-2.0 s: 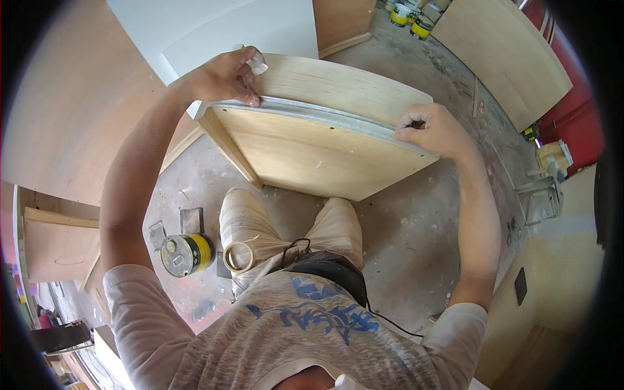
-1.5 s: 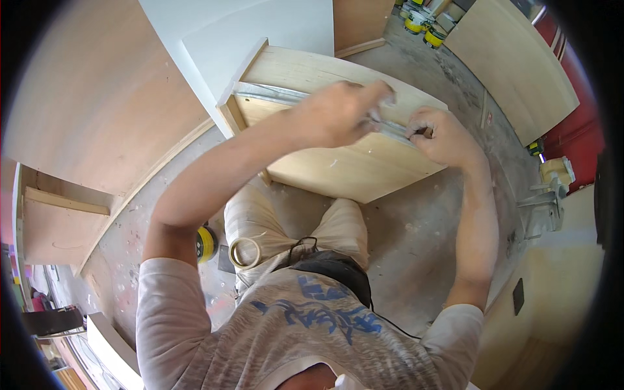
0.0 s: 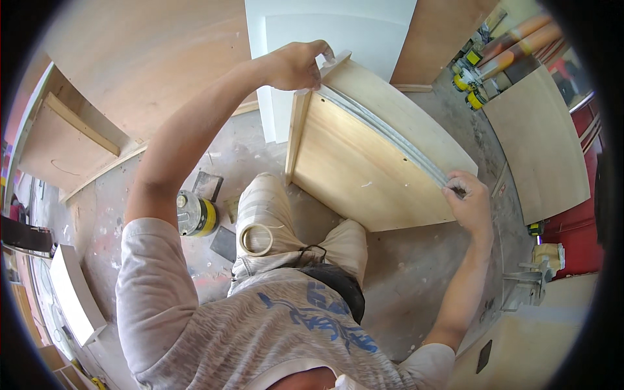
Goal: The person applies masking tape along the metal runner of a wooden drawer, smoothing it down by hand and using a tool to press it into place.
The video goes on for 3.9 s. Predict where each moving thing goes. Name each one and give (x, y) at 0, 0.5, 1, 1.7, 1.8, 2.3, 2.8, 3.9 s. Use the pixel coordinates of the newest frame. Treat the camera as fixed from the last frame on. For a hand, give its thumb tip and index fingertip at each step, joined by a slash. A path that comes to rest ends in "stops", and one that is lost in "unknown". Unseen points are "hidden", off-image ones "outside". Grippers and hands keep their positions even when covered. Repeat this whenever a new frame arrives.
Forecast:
strip of masking tape: (388, 132) (387, 134) (386, 133) (385, 131) (386, 131) (360, 110) (347, 102) (345, 100)
left hand: (314, 81)/(327, 57) (316, 84)/(321, 57) (313, 86)/(317, 58) (330, 94)/(349, 58) (328, 93)/(345, 60) (325, 93)/(348, 57) (325, 92)/(359, 52) (325, 91)/(353, 41)
right hand: (447, 188)/(450, 184) (447, 188)/(451, 184) (447, 189)/(450, 184) (436, 168)/(443, 153) (414, 151)/(420, 134) (355, 114)/(360, 103) (346, 103)/(350, 94) (351, 100)/(354, 72)

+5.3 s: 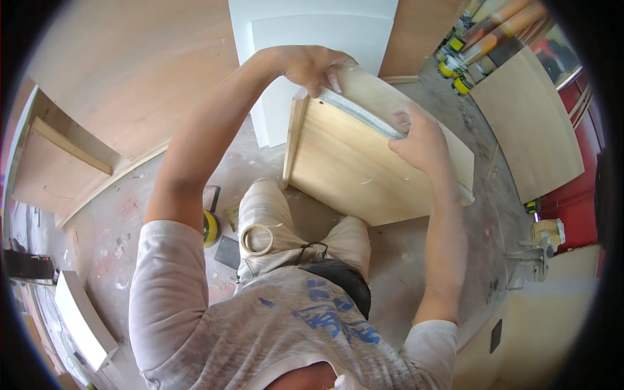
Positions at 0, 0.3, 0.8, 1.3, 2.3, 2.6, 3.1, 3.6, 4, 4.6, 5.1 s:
wooden drawer with metal runners: (371, 148) (372, 149) (379, 151) (371, 148) (359, 153) (361, 152) (363, 154) (371, 149) (377, 150) (380, 151) (384, 155)
strip of masking tape: (382, 127) (383, 124) (383, 128) (381, 127) (381, 122) (384, 121) (380, 125) (378, 126) (377, 127) (410, 151) (397, 138)
small scrap of masking tape: hidden hidden hidden (284, 67) (203, 174) (206, 169) hidden hidden hidden hidden hidden
left hand: (313, 92)/(352, 64) (312, 94)/(353, 67) (326, 107)/(339, 103) (280, 78)/(287, 67) (219, 180)/(216, 183) (208, 173)/(207, 176) (308, 90)/(318, 82) (297, 91)/(306, 79) (315, 101)/(323, 94) (302, 95)/(311, 90) (304, 86)/(315, 86)
right hand: (396, 137)/(397, 111) (395, 137)/(398, 111) (394, 138)/(398, 116) (393, 140)/(398, 118) (400, 136)/(404, 122) (400, 135)/(405, 123) (395, 137)/(403, 125) (391, 136)/(398, 125) (390, 138)/(392, 130) (375, 131)/(373, 130) (421, 160)/(413, 151)

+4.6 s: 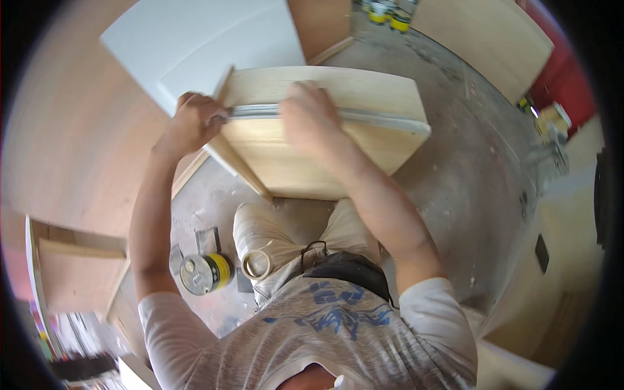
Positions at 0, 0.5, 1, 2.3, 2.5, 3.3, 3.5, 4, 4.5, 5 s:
wooden drawer with metal runners: (317, 132) (321, 133) (327, 134) (323, 134) (321, 137) (315, 133) (320, 132) (326, 134) (330, 134) (317, 138)
strip of masking tape: (346, 116) (325, 111) (326, 111) (361, 119) (282, 112) (312, 113) (323, 112) (337, 116) (341, 114) (280, 112)
left hand: (221, 121)/(227, 112) (220, 112)/(229, 107) (220, 113)/(227, 108) (342, 119)/(341, 115) (355, 121)/(354, 113) (246, 117)/(241, 110) (218, 116)/(215, 111) (212, 117)/(206, 117) (247, 113)/(248, 109) (354, 121)/(354, 114)
right hand: (300, 116)/(300, 115) (360, 119)/(349, 114) (419, 126)/(409, 120) (397, 127)/(399, 123) (372, 122)/(372, 117) (376, 123)/(379, 115) (410, 127)/(413, 123) (421, 133)/(424, 128) (413, 126)/(413, 118) (379, 128)/(380, 119)

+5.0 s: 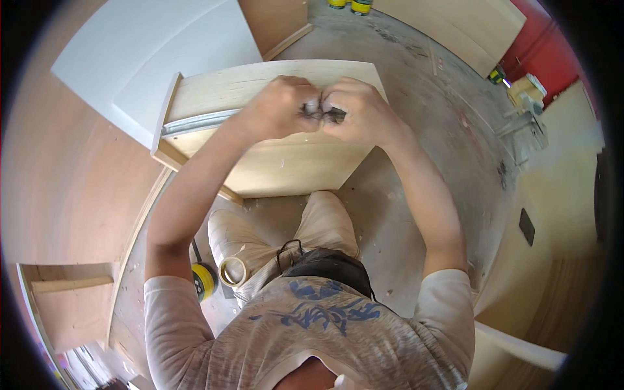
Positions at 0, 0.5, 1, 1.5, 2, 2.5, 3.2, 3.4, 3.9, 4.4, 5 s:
wooden drawer with metal runners: (273, 135) (281, 128) (278, 123) (280, 129) (280, 122) (272, 129) (281, 132) stops
strip of masking tape: (224, 118) (230, 112) (215, 108) (267, 94) (271, 94) (273, 115) stops
left hand: (305, 114)/(303, 106) (314, 114)/(313, 105) (293, 108)/(288, 102) (200, 111)/(202, 101) (186, 115)/(189, 102) (148, 153)/(158, 141) (186, 220)/(189, 220) (213, 307)/(217, 305) (243, 307)/(237, 304) (244, 303)/(235, 300) (258, 309)/(249, 298)
right hand: (333, 117)/(332, 108) (364, 112)/(364, 108) (356, 106)/(354, 100) (365, 92)/(356, 80) (378, 95)/(371, 85) (413, 131)/(406, 133) (279, 279)/(285, 277) (285, 275)/(286, 272) (295, 274)/(299, 267) (333, 275)/(332, 268) (347, 267)/(349, 258)

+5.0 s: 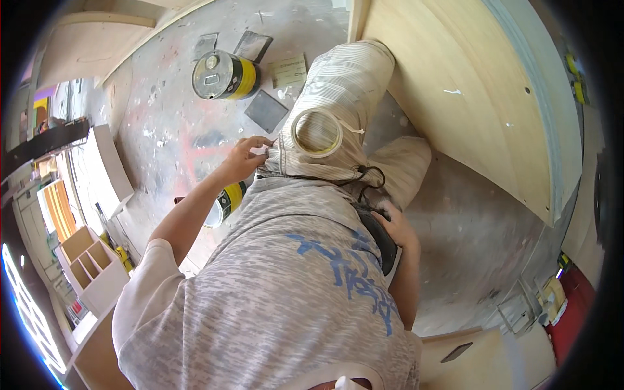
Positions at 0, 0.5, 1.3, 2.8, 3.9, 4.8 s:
wooden drawer with metal runners: (483, 93) (483, 93) (483, 93) (483, 93) (483, 93) (488, 69)
left hand: (266, 157)/(269, 139) (288, 172)/(296, 159) (354, 207)/(355, 209) (240, 127)/(249, 111) (363, 2)/(366, 7) outside
right hand: (370, 212)/(377, 205) (368, 219)/(378, 206) (363, 244)/(369, 234) outside/(504, 378) (503, 180)/(499, 169) (468, 142)/(466, 134)

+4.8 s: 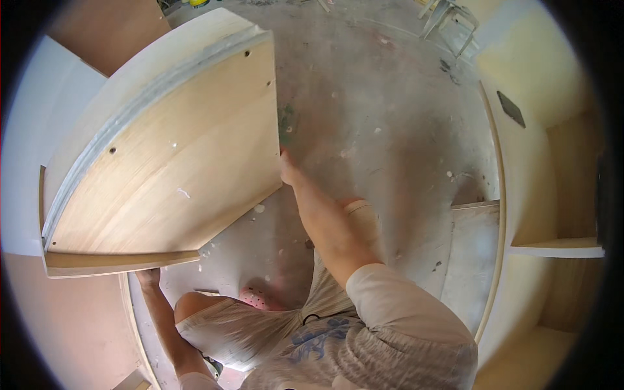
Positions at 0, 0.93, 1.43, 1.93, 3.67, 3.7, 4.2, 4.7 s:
wooden drawer with metal runners: (161, 156) (202, 104) (142, 169) (177, 192) (106, 193) (111, 188) (134, 175) (149, 159)
right hand: (269, 142)/(265, 141) (270, 120)/(225, 121) (271, 115)/(239, 108) (292, 130)/(264, 134) (170, 41)/(167, 27) (133, 69)/(131, 56) (119, 102)/(119, 93) (176, 32)/(175, 24)

